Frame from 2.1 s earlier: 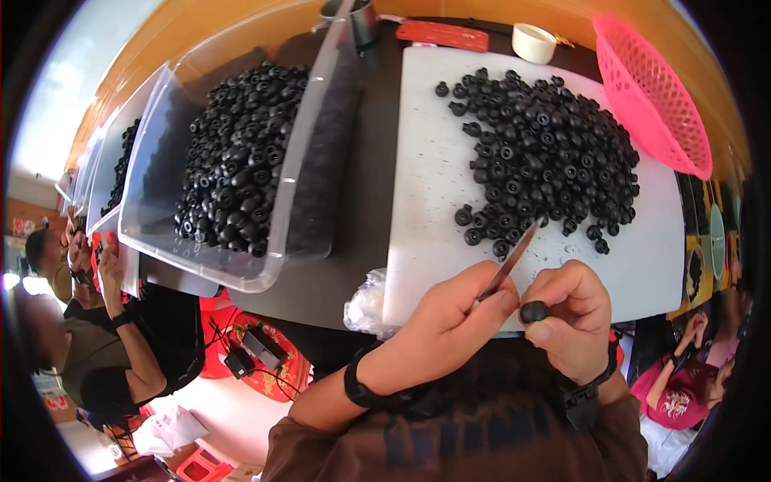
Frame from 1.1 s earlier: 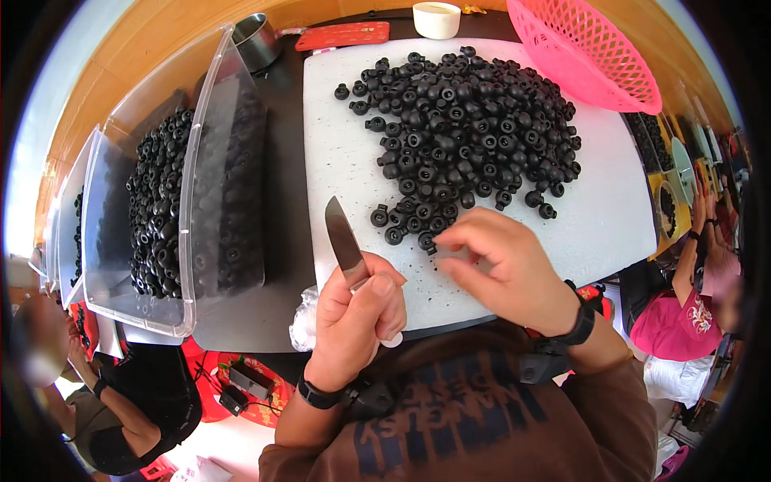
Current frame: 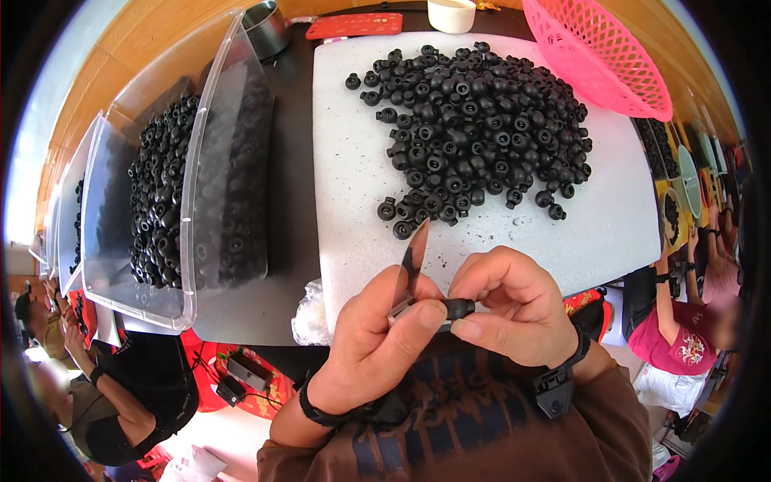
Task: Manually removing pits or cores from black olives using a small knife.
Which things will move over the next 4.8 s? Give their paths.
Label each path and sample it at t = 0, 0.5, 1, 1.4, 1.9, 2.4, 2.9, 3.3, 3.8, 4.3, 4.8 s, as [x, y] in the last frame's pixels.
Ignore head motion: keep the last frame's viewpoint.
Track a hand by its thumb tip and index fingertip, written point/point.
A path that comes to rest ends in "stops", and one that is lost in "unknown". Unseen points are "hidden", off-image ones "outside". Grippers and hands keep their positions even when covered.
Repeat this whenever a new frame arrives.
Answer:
small knife: [410, 271] [406, 287] [414, 325] [426, 319] [468, 337] [475, 329] [442, 259] [424, 287] [470, 351] [473, 341] [433, 295]
black olive-shaped piece: [457, 310] [465, 308] [464, 313] [471, 313] [482, 308] [482, 310] [477, 402] [484, 317] [475, 316] [479, 319] [483, 338]
left hand: [434, 305]/[433, 299] [432, 314]/[432, 308] [444, 321]/[439, 316] [444, 325]/[444, 319] [454, 330]/[451, 318] [456, 321]/[448, 312] [432, 298]/[425, 286] [433, 310]/[432, 302] [451, 332]/[444, 320] [442, 323]/[441, 307] [429, 311]/[425, 302]
right hand: [465, 326]/[458, 295] [474, 330]/[465, 297] [471, 334]/[470, 300] [476, 340]/[467, 305] [486, 328]/[481, 290] [485, 336]/[481, 296] [476, 415]/[474, 396] [487, 333]/[477, 303] [483, 323]/[469, 298] [490, 338]/[477, 304] [490, 351]/[484, 320]

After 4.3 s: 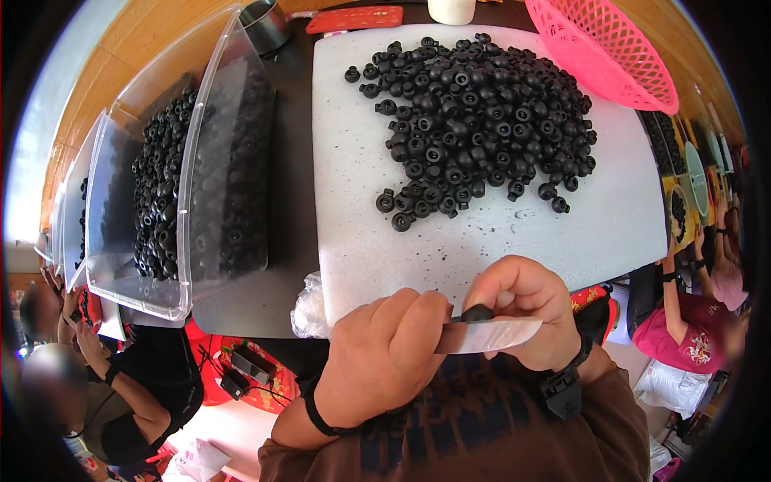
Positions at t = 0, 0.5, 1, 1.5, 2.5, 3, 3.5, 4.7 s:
small knife: [472, 337] [430, 289] [430, 265] [342, 292] [377, 341] [354, 240] [352, 247] [392, 266]
black olive-shaped piece: [477, 315] [481, 333] [469, 317] [401, 331] [254, 286] hidden hidden hidden
black olive-shaped piece: [516, 189] [516, 189] [516, 189] [516, 189] hidden hidden [516, 191] [464, 285]
left hand: [441, 318]/[440, 302] [426, 306]/[423, 296] [437, 297]/[437, 301] [368, 334]/[381, 331] [386, 272]/[395, 287] [364, 254]/[389, 281] [364, 267]/[388, 286] [414, 298]/[426, 299]
right hand: [488, 335]/[476, 299] [488, 348]/[482, 315] [472, 340]/[474, 303] [415, 349]/[404, 314] [273, 343]/[253, 271] [467, 194]/[471, 163] [526, 198]/[533, 184] [478, 295]/[461, 273]

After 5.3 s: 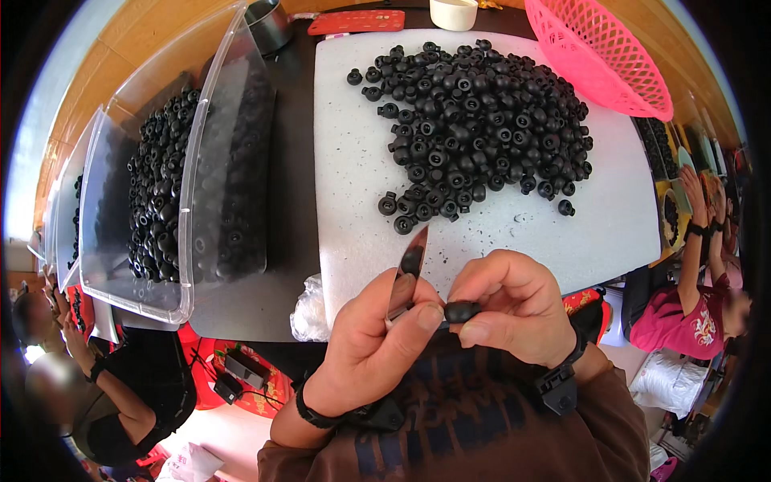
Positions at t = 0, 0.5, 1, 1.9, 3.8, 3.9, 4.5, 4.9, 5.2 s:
small knife: [406, 280] [467, 339] [449, 324] [410, 291] [357, 242] [357, 241] [358, 240] [352, 242] [351, 254]
black olive-shaped piece: [458, 312] [471, 311] [474, 317] [482, 327] hidden hidden hidden hidden hidden
left hand: [431, 312]/[431, 309] [445, 327]/[439, 317] unknown
right hand: [471, 327]/[459, 295] [481, 325]/[469, 296] [481, 339]/[470, 302] [490, 344]/[477, 313] unknown

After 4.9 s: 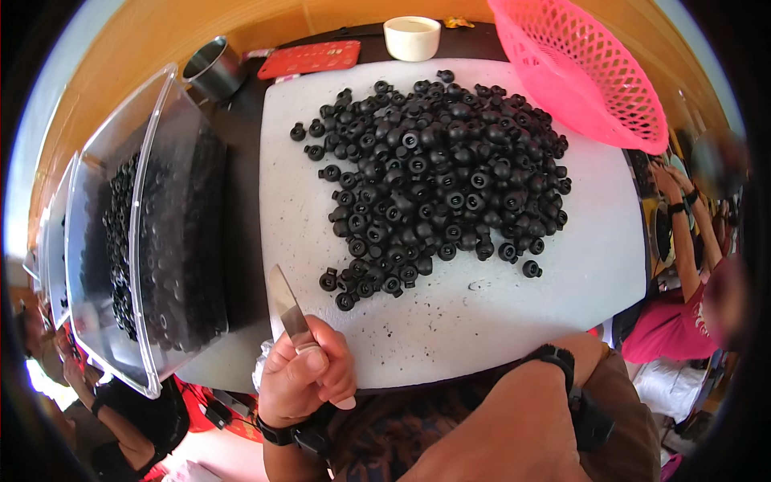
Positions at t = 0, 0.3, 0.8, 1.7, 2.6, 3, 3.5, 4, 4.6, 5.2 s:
small knife: [296, 325] [299, 331] [285, 337] [276, 339] [380, 406] [431, 431] [446, 426] [448, 425] [373, 403] [344, 379]
black olive-shaped piece: [531, 269] [531, 269] [531, 269] [526, 271] [439, 424] [449, 414] [445, 417] [443, 420] [434, 435] [384, 419]
left hand: [314, 355]/[332, 353] [326, 363]/[337, 358] [309, 357]/[317, 349] [285, 344]/[300, 342] [413, 420]/[408, 406] [426, 417]/[426, 411] [426, 410]/[418, 405] [426, 410]/[417, 397] [399, 427]/[392, 413] [369, 407]/[377, 403]
right hand: [653, 472]/outside outside [411, 408]/[411, 381] [524, 292]/[534, 280] [455, 430]/[450, 409] [455, 422]/[449, 398] [453, 424]/[445, 400] [455, 432]/[445, 405] [443, 441]/[431, 418] [393, 428]/[386, 407]

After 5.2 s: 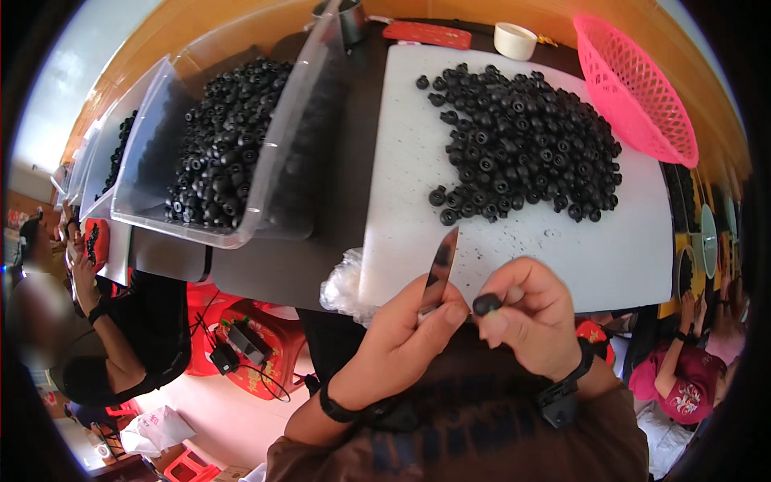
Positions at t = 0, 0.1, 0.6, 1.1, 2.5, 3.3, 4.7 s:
small knife: [436, 280] [424, 260] [393, 252] [391, 260] [490, 352] [432, 282] [381, 251]
black olive-shaped piece: [487, 304] [468, 263] hidden hidden hidden hidden hidden
black olive-shaped piece: [448, 216] [448, 216] [448, 216] [451, 230] [504, 322] [518, 331] hidden
black olive-shaped piece: [437, 196] [437, 196] [437, 196] [437, 196] [437, 196] [437, 196] [421, 212]
left hand: [458, 309]/[460, 313] [446, 290]/[451, 296] [416, 272]/[427, 282] [416, 279]/[428, 287] [471, 336]/[468, 322] [459, 313]/[452, 311] [403, 262]/[416, 274]
right hand: [487, 323]/[484, 299] [475, 279]/[472, 247] [461, 211]/[461, 189] [461, 240]/[464, 230] [509, 338]/[500, 309] [516, 351]/[517, 321] [436, 227]/[427, 209]

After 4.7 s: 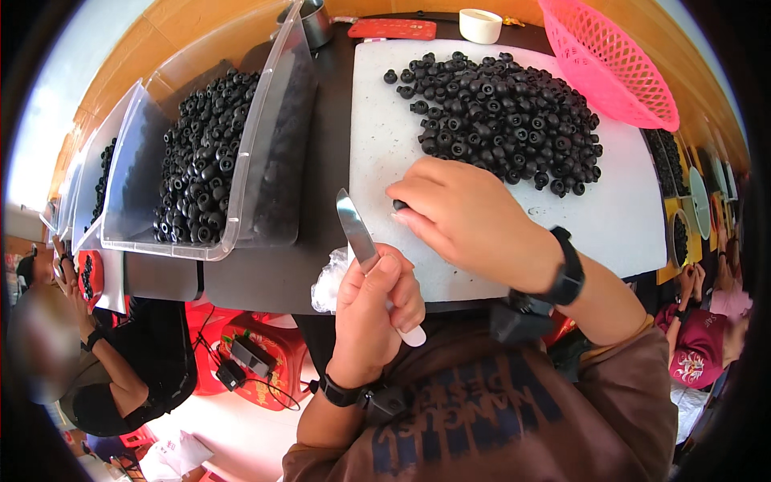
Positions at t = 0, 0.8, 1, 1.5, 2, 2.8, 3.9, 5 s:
small knife: [364, 248] [409, 266] [415, 273] [418, 305] [482, 324] [462, 311] [484, 332] [412, 330]
black olive-shaped piece: [400, 205] [472, 286] [470, 287] [482, 279] [492, 288] [502, 317] [492, 300] [162, 167]
left hand: [387, 257]/[402, 267] [440, 291]/[446, 287] [441, 299]/[445, 290] [442, 305]/[436, 296] [468, 315]/[460, 300] [456, 312]/[456, 292] [468, 328]/[466, 314] [420, 260]/[432, 269]
right hand: [416, 218]/[406, 201] [478, 314]/[468, 281] [477, 316]/[467, 285] [481, 312]/[472, 274] [497, 313]/[475, 281] [498, 351]/[492, 320] [491, 329]/[491, 297] [208, 176]/[213, 114]

